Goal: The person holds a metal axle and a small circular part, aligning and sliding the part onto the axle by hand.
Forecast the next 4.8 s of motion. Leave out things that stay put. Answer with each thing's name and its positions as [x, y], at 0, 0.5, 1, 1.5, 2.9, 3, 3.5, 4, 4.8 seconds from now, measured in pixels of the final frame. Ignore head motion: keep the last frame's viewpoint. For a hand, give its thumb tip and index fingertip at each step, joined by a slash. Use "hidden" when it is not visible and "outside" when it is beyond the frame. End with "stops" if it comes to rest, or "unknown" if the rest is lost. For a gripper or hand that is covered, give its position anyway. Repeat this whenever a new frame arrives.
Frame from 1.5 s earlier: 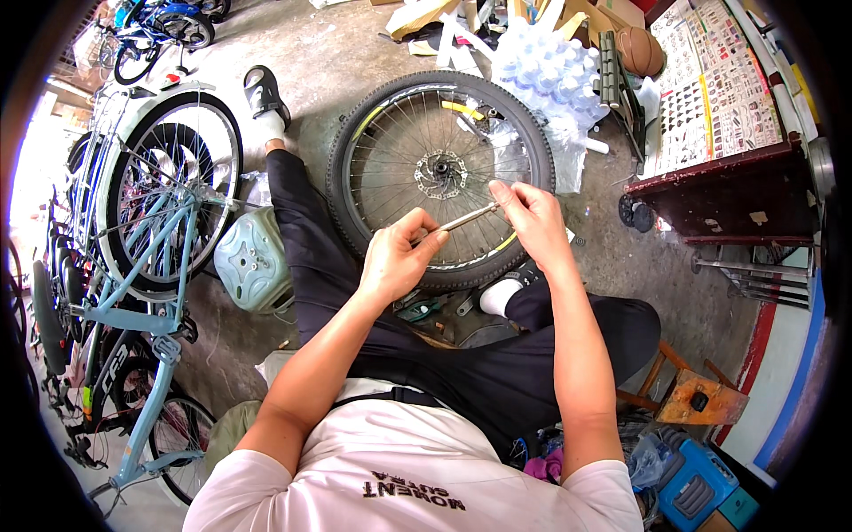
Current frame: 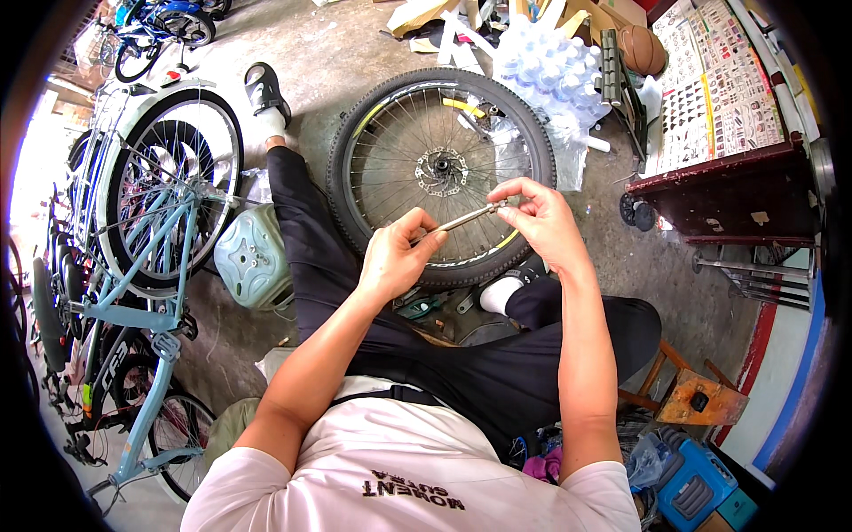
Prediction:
right hand: [497, 210]/[493, 200] [502, 186]/[501, 209] [499, 194]/[499, 206] [498, 203]/[499, 206] [497, 197]/[501, 211] [498, 199]/[499, 205] [514, 184]/[503, 189] [502, 212]/[497, 208] [520, 214]/[501, 211]

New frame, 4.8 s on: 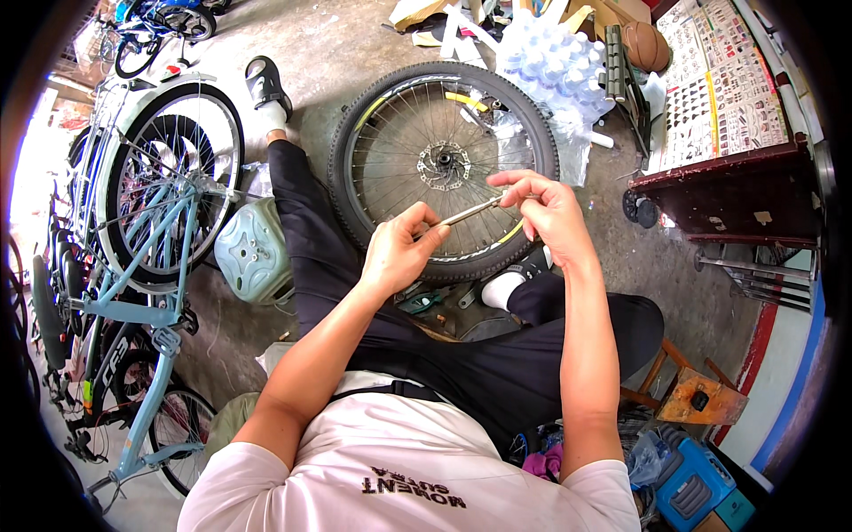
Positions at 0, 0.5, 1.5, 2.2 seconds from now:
right hand: [523, 210]/[504, 206] [502, 194]/[501, 199] [514, 195]/[505, 185] [519, 200]/[510, 201]

